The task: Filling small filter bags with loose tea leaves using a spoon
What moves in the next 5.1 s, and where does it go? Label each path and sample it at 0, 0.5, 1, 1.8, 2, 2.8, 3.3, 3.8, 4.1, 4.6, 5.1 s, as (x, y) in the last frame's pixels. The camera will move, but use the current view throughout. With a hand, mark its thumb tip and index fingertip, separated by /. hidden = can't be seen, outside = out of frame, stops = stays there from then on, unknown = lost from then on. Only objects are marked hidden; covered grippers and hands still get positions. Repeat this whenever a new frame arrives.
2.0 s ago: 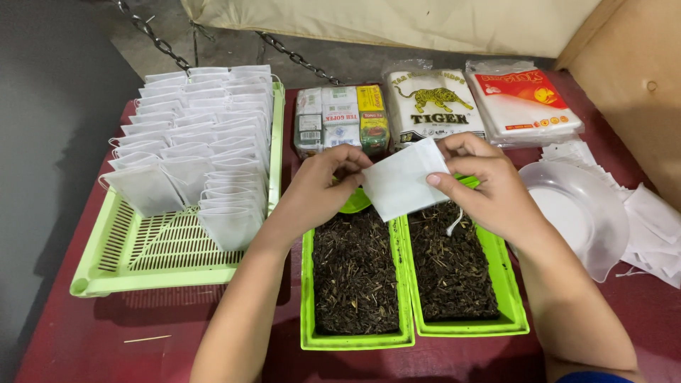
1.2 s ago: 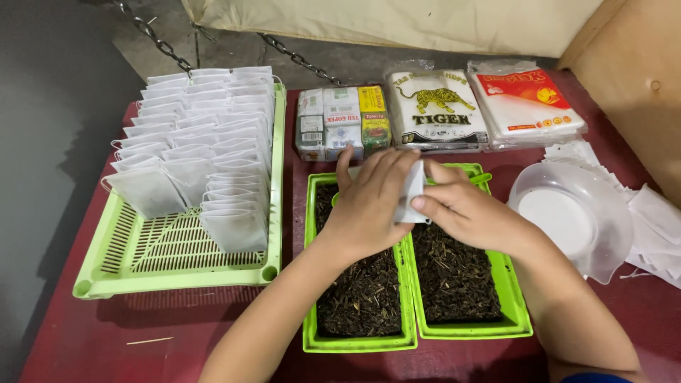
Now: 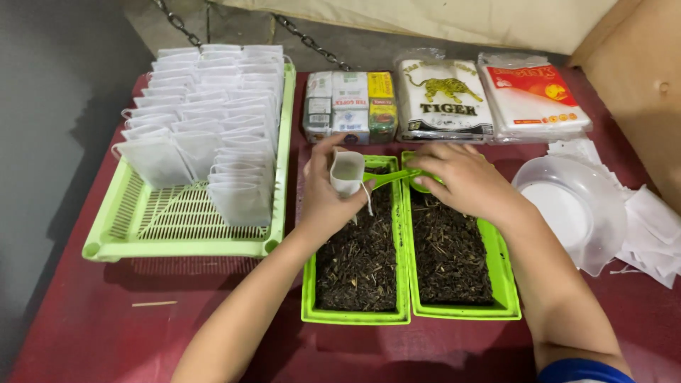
white drawstring filter bag: (347, 176) (327, 168) (318, 162) (298, 153) (304, 155) (304, 154) (324, 162) (343, 175) (342, 175) (349, 177) (359, 187)
green plastic spoon: (389, 178) (403, 187) (387, 230) (364, 236) (369, 188) (346, 165) (367, 190) (381, 192) (412, 177) (421, 163) (408, 162)
left hand: (370, 187)/(341, 141) (353, 172)/(321, 133) (347, 163)/(309, 126) (326, 155)/(288, 118) (332, 155)/(294, 118) (333, 154)/(295, 117) (352, 168)/(318, 126) (367, 182)/(334, 139) (367, 182)/(334, 142) (362, 195)/(346, 146) (374, 203)/(360, 149)
right hand: (418, 182)/(411, 169) (420, 183)/(418, 176) (405, 221)/(394, 226) (371, 231)/(361, 227) (376, 185)/(371, 180) (351, 164)/(342, 161) (372, 183)/(364, 181) (392, 175)/(383, 181) (428, 161)/(419, 160) (452, 144)/(435, 148) (436, 174)/(424, 157)

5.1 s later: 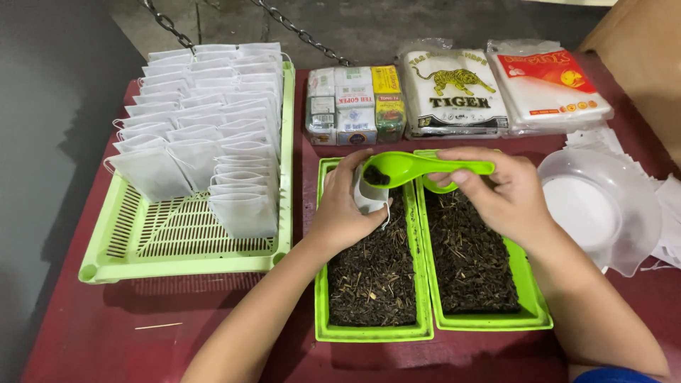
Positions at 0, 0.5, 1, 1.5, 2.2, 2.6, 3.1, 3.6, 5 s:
white drawstring filter bag: (369, 194) (365, 188) (346, 180) (349, 181) (349, 182) (347, 181) (356, 187) (355, 182) (351, 182)
green plastic spoon: (424, 166) (437, 161) (394, 209) (397, 215) (410, 202) (440, 167) (404, 156) (434, 171) (430, 185)
left hand: (386, 210)/(369, 152) (387, 201)/(365, 151) (372, 184)/(338, 143) (373, 188)/(340, 145) (372, 184)/(341, 144) (368, 188)/(339, 147) (378, 194)/(347, 148) (371, 197)/(344, 149) (371, 188)/(344, 147)
right hand: (455, 178)/(442, 160) (467, 178)/(461, 166) (420, 212)/(402, 203) (417, 208)/(403, 207) (429, 188)/(419, 189) (467, 155)/(458, 152) (435, 161)/(422, 154) (467, 181)/(456, 173) (454, 166)/(445, 166)

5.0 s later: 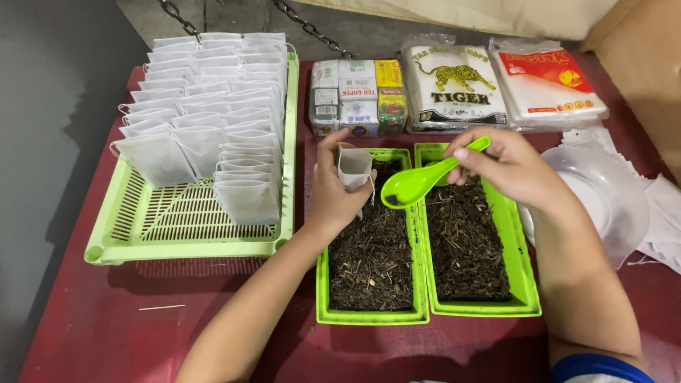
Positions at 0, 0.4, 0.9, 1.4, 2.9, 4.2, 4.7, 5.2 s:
green plastic spoon: (431, 174) (438, 146) (429, 153) (406, 201) (419, 198) (404, 219) (405, 226) (418, 201)
left hand: (374, 176)/(349, 135) (386, 188)/(364, 138) (384, 187)/(359, 138) (376, 175)/(346, 133) (375, 176)/(344, 133) (378, 178)/(351, 133) stops
right hand: (455, 156)/(446, 156) (468, 148)/(464, 138) (460, 180)/(449, 168) (420, 195)/(406, 189) (439, 177)/(424, 181) (425, 218)/(407, 217) (419, 217)/(405, 216) (437, 178)/(425, 183)

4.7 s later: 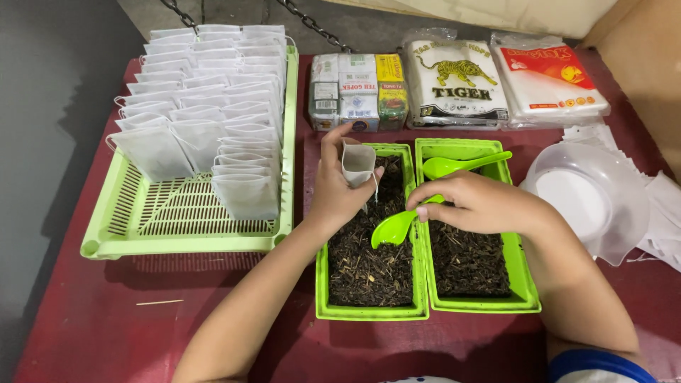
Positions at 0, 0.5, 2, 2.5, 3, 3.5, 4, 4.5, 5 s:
white drawstring filter bag: (359, 166) (356, 167) (352, 164) (348, 162) (354, 165) (368, 174) (400, 152) (383, 151) (389, 159)
green plastic spoon: (404, 220) (418, 195) (409, 193) (401, 174) (402, 167) (400, 153) stops
left hand: (379, 173)/(351, 129) (377, 173)/(350, 128) (376, 170)/(345, 127) (373, 166)/(339, 124) (383, 174)/(344, 127) (403, 188)/(351, 133) (390, 179)/(383, 162) (403, 187)/(375, 151) (396, 190)/(385, 162)
right hand: (419, 212)/(404, 211) (436, 173)/(425, 178) (432, 183)/(415, 178) (419, 169)/(408, 163) (424, 156)/(418, 134) (397, 231)/(375, 218) (416, 171)/(408, 157) (407, 184)/(422, 112) (405, 189)/(399, 130)

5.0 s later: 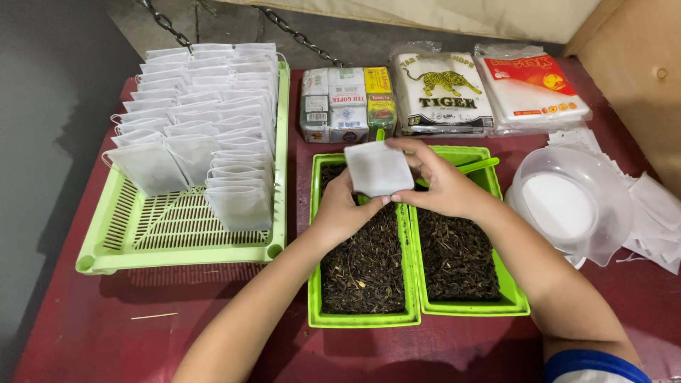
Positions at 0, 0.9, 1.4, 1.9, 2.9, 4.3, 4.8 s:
white drawstring filter bag: (379, 169) (385, 166) (384, 167) (379, 163) (371, 168) (359, 163) (362, 166)
left hand: (386, 199)/(375, 172) (383, 190)/(376, 167) (381, 195)/(372, 166) (375, 184)/(366, 161) (381, 194)/(364, 161) (360, 173)/(337, 160) (360, 176)/(337, 159)
right hand: (395, 197)/(387, 141) (397, 200)/(390, 147) (401, 194)/(392, 152) (399, 189)/(395, 147) (402, 189)/(391, 155) (422, 179)/(415, 155) (424, 187)/(412, 161)

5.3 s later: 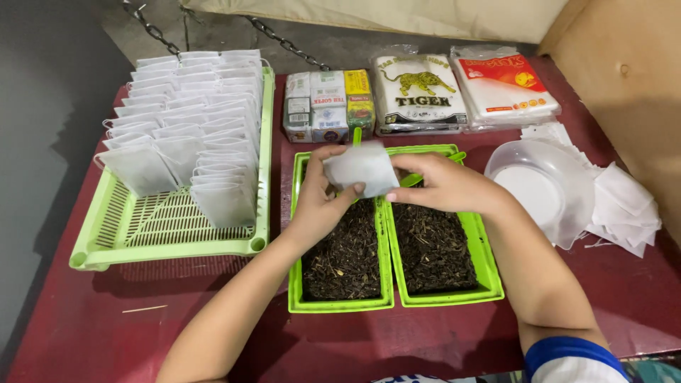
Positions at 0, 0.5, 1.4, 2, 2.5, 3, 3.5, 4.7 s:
white drawstring filter bag: (361, 170) (388, 168) (532, 147) (567, 158) (535, 180) stops
left hand: (359, 187)/(343, 151) (380, 189)/(378, 150) (505, 165)/(519, 128) (546, 154)/(561, 109) (522, 162)/(540, 142) (525, 151)/(540, 138) (520, 153)/(532, 141) (520, 159)/(532, 147)
right hand: (387, 194)/(373, 175) (409, 190)/(393, 173) (540, 160)/(540, 144) (581, 160)/(580, 136) (568, 168)/(563, 163) (571, 158)/(566, 153) (579, 156)/(575, 142) (563, 159)/(555, 147)

